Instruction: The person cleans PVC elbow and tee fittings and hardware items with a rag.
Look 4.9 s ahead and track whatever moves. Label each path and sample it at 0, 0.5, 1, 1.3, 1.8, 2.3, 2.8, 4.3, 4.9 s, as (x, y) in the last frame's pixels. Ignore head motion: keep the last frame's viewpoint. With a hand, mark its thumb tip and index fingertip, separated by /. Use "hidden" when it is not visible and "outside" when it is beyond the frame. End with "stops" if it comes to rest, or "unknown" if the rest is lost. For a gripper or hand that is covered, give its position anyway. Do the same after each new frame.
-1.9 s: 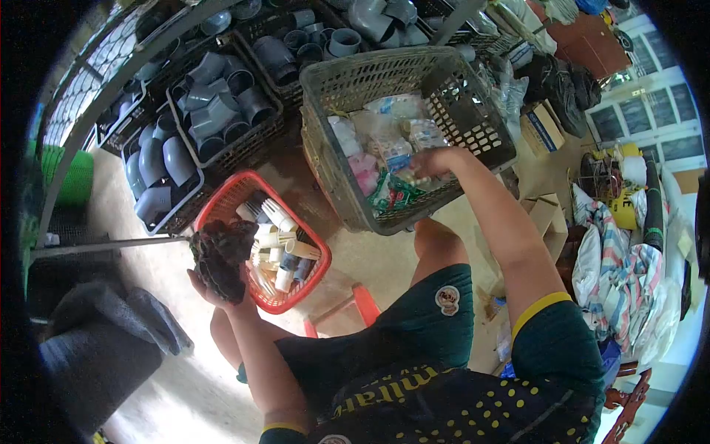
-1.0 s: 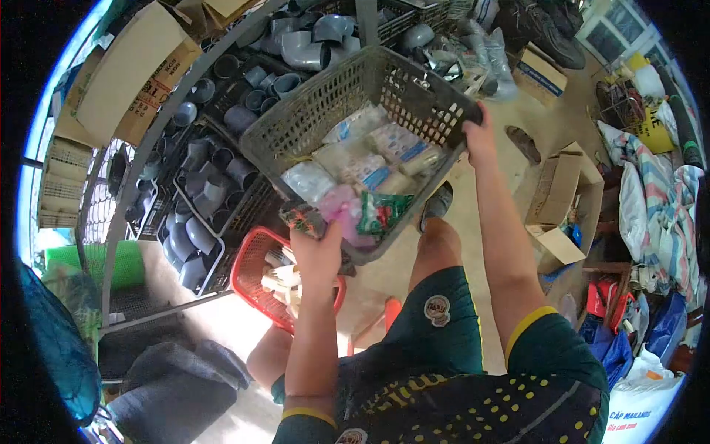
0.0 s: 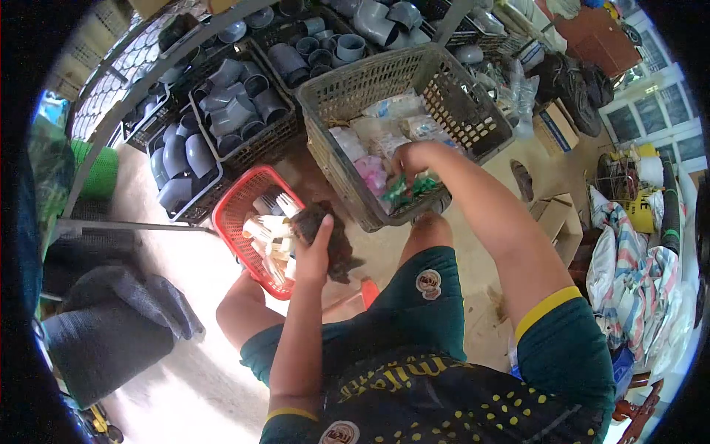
dark patterned rag: (325, 235) (321, 276) (348, 348) (320, 374) (336, 398) (459, 362) (454, 360) (370, 353) (272, 237)
green packet with red and white tap: (406, 189) (442, 132) (430, 265) (396, 277) (378, 314) (489, 239) (452, 313) (361, 267) (402, 135)
left hand: (328, 217)/(323, 212) (329, 267)/(318, 240) (370, 329)/(364, 305) (286, 389)/(294, 321) outside/(352, 320) (450, 423)/(464, 366) (461, 393)/(455, 348) (341, 306)/(360, 278) (250, 229)/(260, 218)
right hand: (408, 190)/(398, 175) (469, 167)/(458, 140) (464, 327)/(455, 272) (454, 332)/(437, 293) (421, 418)/(409, 367) (484, 361)/(442, 318) (490, 322)/(432, 294) (354, 323)/(368, 274) (397, 138)/(413, 120)

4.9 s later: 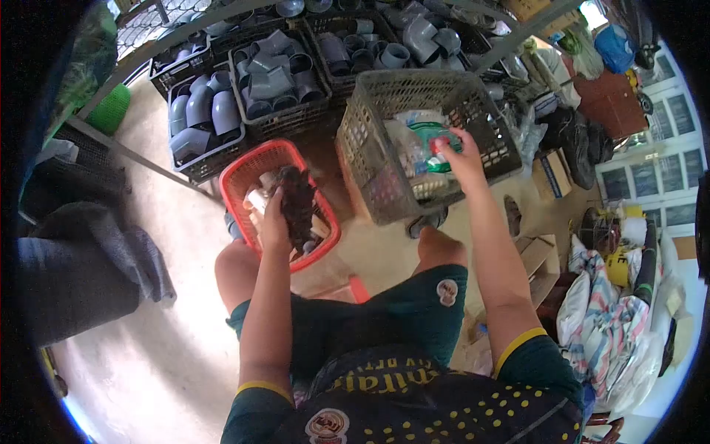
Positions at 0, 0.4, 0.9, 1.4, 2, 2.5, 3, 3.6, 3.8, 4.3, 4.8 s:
dark patterned rag: (296, 203) (294, 196) (279, 183) (283, 184) (279, 182) (282, 180) (283, 179) (281, 180) stops
green packet with red and white tap: (430, 144) (391, 132) stops
left hand: (277, 189)/(288, 182) (278, 182)/(291, 176) (264, 175)/(270, 169) (268, 176)/(278, 170) (265, 173)/(272, 167) (267, 173)/(276, 165) (267, 173)/(276, 167) (266, 171)/(273, 166) stops
right hand: (438, 142)/(450, 131) (326, 3)/outside outside outside outside outside outside outside outside outside outside

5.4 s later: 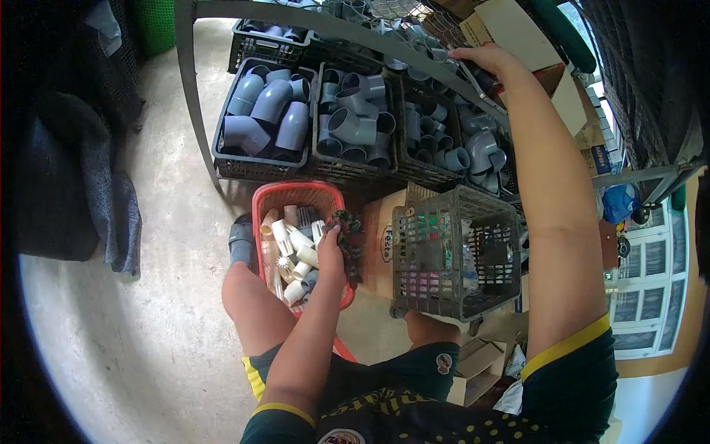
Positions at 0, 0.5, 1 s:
right hand: (451, 57)/(473, 55) (450, 56)/(473, 58) (455, 19)/(486, 9)

